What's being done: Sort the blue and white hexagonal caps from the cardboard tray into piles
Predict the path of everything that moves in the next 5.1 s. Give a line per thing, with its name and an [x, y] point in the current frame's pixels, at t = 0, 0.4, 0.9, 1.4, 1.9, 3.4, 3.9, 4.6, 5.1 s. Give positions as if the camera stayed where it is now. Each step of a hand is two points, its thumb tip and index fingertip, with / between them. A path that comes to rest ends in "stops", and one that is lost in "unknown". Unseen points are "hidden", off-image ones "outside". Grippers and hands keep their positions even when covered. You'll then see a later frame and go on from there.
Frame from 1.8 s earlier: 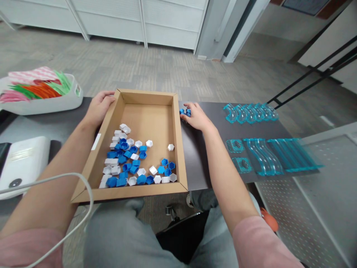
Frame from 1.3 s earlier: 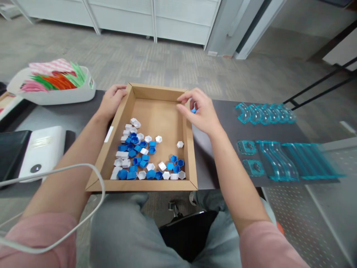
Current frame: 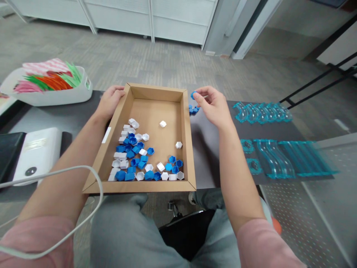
blue hexagonal cap: [193, 95] [199, 108] [200, 115] [200, 115] [200, 115] [200, 115] hidden hidden hidden
blue hexagonal cap: [151, 151] [151, 151] [151, 151] [150, 150] [167, 116] hidden hidden hidden hidden
white hexagonal cap: [163, 124] [163, 124] [163, 124] [163, 124] [163, 124] [166, 129] [177, 111] [194, 132] [192, 135]
right hand: [190, 93]/[192, 95] [200, 110]/[201, 105] [195, 96]/[193, 94] [151, 151]/[145, 149] [167, 120]/[158, 115] [168, 130]/[163, 131] [175, 117]/[173, 112] [192, 136]/[196, 130] [199, 113]/[197, 109]

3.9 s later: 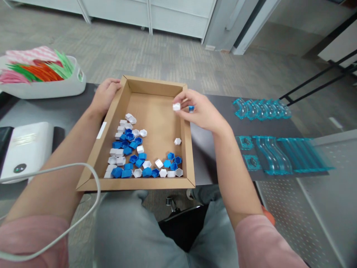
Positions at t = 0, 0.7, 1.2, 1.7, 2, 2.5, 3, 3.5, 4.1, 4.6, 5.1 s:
white hexagonal cap: [176, 106] [194, 128] [192, 131] stops
white hexagonal cap: [143, 132] [143, 132] [143, 132] [143, 132] [143, 132] [143, 132] [144, 132] [145, 141] [155, 142] [173, 112] [196, 133]
right hand: [174, 113]/[172, 107] [191, 133]/[195, 127] [199, 109]/[196, 104] [199, 109]/[198, 102] [201, 103]/[201, 97] [147, 144]/[143, 140] [152, 145]/[141, 143] [151, 138]/[144, 136] [154, 146]/[150, 147] [170, 116]/[168, 111] [196, 136]/[201, 128]

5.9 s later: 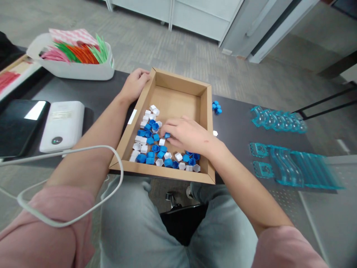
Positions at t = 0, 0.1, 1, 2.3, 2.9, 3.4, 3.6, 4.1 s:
cardboard tray: [172, 126] [171, 127] [162, 126] [169, 125] [163, 124] stops
blue hexagonal cap: [167, 136] [175, 127] [219, 109] hidden hidden hidden hidden hidden
blue hexagonal cap: [163, 149] [163, 149] [163, 149] [167, 148] [170, 142] [210, 97] [231, 92] [217, 111]
right hand: [168, 138]/[162, 140] [176, 131]/[172, 131] [212, 112]/[215, 108] [168, 152]/[166, 151] [166, 151]/[161, 145] [203, 100]/[203, 92] [223, 91]/[225, 85] [219, 106]/[218, 103]

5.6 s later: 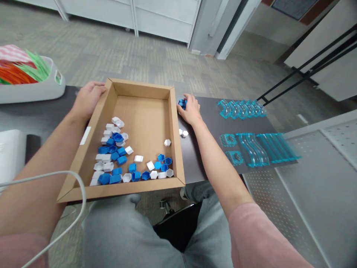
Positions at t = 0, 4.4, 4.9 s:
right hand: [175, 105]/[180, 95] [177, 124]/[180, 123] [141, 148]/[139, 147]

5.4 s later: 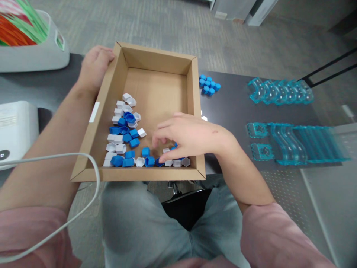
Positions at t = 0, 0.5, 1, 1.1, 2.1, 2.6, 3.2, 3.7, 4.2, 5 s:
cardboard tray: [148, 111] [146, 112] [138, 115] [138, 114] [150, 111] [142, 114] [139, 123] [142, 123] [145, 126] [148, 126]
white hexagonal cap: [166, 151] [171, 121] [209, 107] stops
blue hexagonal cap: [146, 152] [146, 152] [146, 152] [146, 152] [142, 153] [147, 142] [228, 72] [205, 72] [203, 72] [200, 71]
right hand: [157, 160]/[158, 154] [168, 127]/[159, 121] [206, 111]/[209, 105] [205, 115]/[206, 107] [156, 159]/[146, 155] [152, 145]/[150, 142] [229, 70]/[225, 78] [222, 75]/[219, 75] [197, 70]/[196, 67] [195, 74]/[194, 73]

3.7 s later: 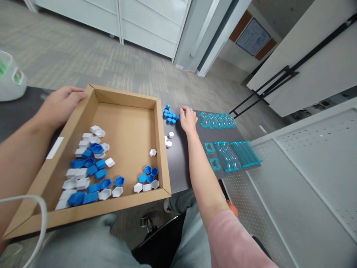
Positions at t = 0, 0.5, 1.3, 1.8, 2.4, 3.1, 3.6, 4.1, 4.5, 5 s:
cardboard tray: [109, 151] [113, 153] [116, 153] [114, 150] [116, 150] [115, 151] [131, 144] [129, 145] [119, 144] [114, 143]
blue hexagonal cap: [168, 106] [167, 106] [164, 105] [181, 109] hidden hidden hidden hidden hidden hidden
white hexagonal cap: [110, 162] [110, 162] [110, 162] [110, 162] [110, 162] [110, 162] [110, 162] [118, 168] [179, 126] [173, 138]
left hand: [85, 96]/[85, 97] [85, 96]/[86, 96] [83, 95]/[87, 95] [83, 95]/[87, 95] [83, 95]/[88, 95] [83, 95]/[87, 95] [86, 94]/[91, 93] [86, 93]/[90, 92] [79, 94]/[76, 85] [37, 141]/[44, 128]
right hand: [180, 110]/[179, 109] [163, 105]/[161, 102] [161, 107]/[160, 106] [177, 106]/[179, 106] [173, 107]/[172, 105] [164, 118]/[164, 112] [138, 126]/[137, 123] [118, 168]/[114, 169] [176, 127]/[176, 124] [173, 141]/[173, 135]

